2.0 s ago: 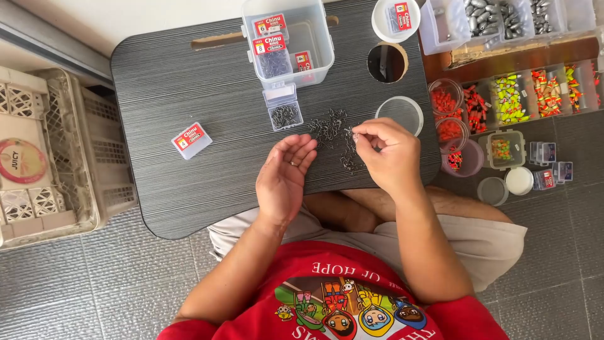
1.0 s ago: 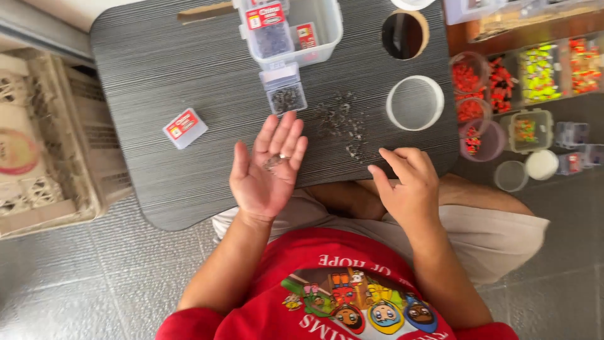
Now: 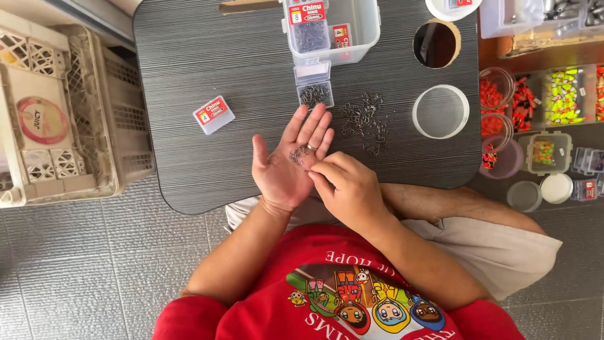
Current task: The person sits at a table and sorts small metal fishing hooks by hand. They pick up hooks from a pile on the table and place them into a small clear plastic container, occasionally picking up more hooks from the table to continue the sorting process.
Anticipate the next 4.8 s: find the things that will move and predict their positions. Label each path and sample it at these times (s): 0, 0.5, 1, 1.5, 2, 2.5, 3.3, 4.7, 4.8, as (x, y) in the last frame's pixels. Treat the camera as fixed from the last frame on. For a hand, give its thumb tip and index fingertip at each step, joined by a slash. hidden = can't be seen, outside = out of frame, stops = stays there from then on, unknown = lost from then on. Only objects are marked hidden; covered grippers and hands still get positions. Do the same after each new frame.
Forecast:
bunch of small metal fishing hooks: (299, 154) (277, 159) stops
left hand: (249, 139)/(305, 107) (225, 149)/(279, 111) (223, 147)/(283, 111) (226, 149)/(287, 112) (225, 148)/(286, 112) (231, 146)/(292, 116) (232, 143)/(292, 114) (237, 143)/(295, 115) (238, 143)/(295, 115)
right hand: (313, 172)/(312, 168) (341, 106)/(338, 103) (307, 138)/(301, 135) (288, 154)/(284, 152) (290, 158)/(287, 154) (296, 144)/(294, 141) (314, 136)/(309, 137) (295, 154)/(296, 148) (291, 153)/(294, 148)

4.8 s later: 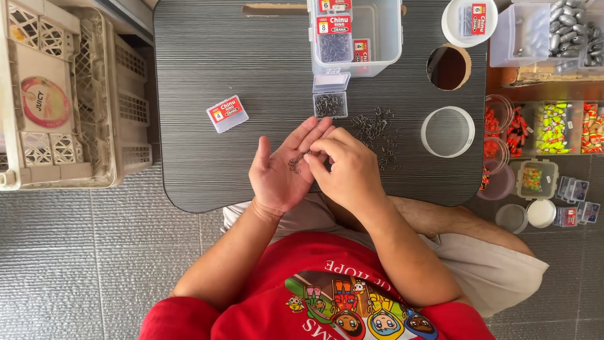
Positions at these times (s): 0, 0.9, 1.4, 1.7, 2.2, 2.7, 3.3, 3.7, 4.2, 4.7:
right hand: (307, 157)/(312, 152) (340, 137)/(335, 131) (339, 115)/(343, 100) (308, 152)/(309, 148) (345, 132)/(340, 132) (347, 108)/(353, 88) (308, 155)/(308, 156) (344, 131)/(338, 131) (341, 101)/(340, 95) (343, 101)/(338, 91)

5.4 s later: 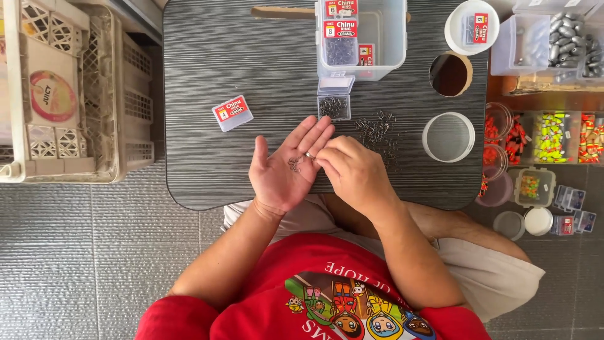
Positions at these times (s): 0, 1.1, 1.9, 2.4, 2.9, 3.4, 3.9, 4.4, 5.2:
right hand: (321, 156)/(318, 155) (328, 124)/(323, 116) (303, 161)/(306, 161) (306, 160)/(313, 153) (313, 163)/(314, 159) (361, 111)/(357, 111) (322, 154)/(315, 150) (307, 163)/(306, 162) (352, 106)/(352, 106)

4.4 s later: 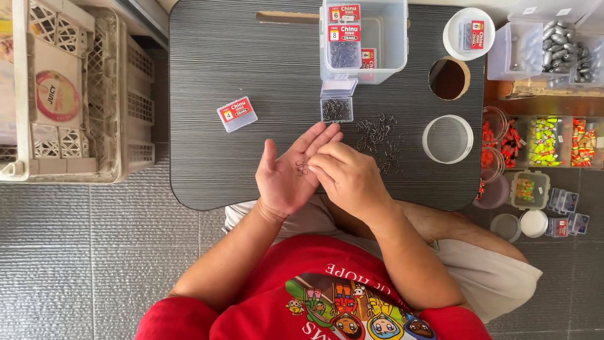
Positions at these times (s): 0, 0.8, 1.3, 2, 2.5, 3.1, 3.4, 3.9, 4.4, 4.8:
right hand: (312, 163)/(310, 162) (357, 108)/(356, 108) (308, 163)/(304, 160) (338, 139)/(332, 139) (350, 113)/(352, 106) (310, 159)/(301, 161) (313, 160)/(308, 161) (352, 115)/(348, 108) (305, 162)/(300, 166) (305, 165)/(300, 160)

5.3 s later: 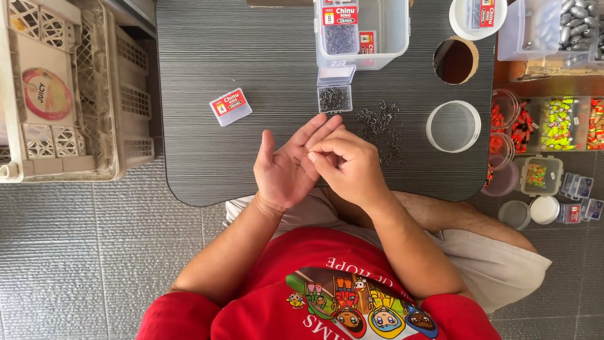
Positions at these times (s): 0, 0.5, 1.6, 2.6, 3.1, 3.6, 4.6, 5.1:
bunch of small metal fishing hooks: hidden hidden hidden hidden hidden hidden (392, 149) (407, 144)
left hand: (259, 132)/(324, 114) (260, 131)/(326, 113) (261, 129)/(327, 113) (261, 129)/(324, 113) (262, 129)/(325, 113) (262, 129)/(326, 112) (271, 126)/(333, 111) (297, 138)/(350, 119)
right hand: (313, 155)/(311, 151) (349, 100)/(345, 93) (345, 130)/(344, 126) (302, 175)/(308, 168) (328, 140)/(325, 141) (346, 104)/(343, 102) (382, 158)/(410, 132) (408, 141)/(408, 138)

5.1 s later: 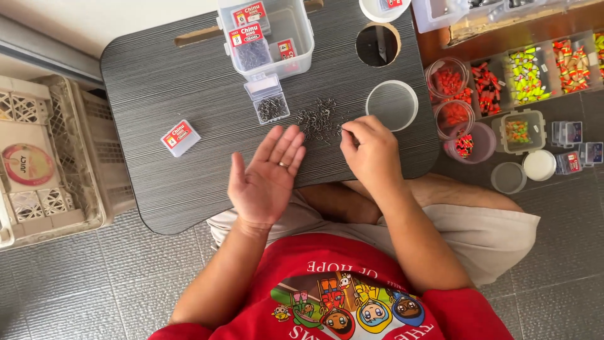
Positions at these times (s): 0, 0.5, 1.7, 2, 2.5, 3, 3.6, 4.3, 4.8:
bunch of small metal fishing hooks: (343, 135) hidden (278, 172) (275, 165) (280, 171) (273, 175) (262, 172) (262, 175) (266, 175)
left hand: (230, 154)/(280, 126) (282, 137)/(316, 116) (247, 150)/(283, 129) (242, 146)/(276, 126) (252, 147)/(285, 129) (250, 153)/(283, 136) (229, 151)/(270, 131) (226, 155)/(275, 132) (229, 155)/(278, 134)
right hand: (344, 131)/(342, 129) (302, 161)/(297, 158) (283, 160)/(278, 157) (286, 152)/(279, 146) (291, 154)/(286, 146) (286, 164)/(276, 154) (298, 127)/(298, 129) (264, 162)/(257, 159) (271, 160)/(267, 158)

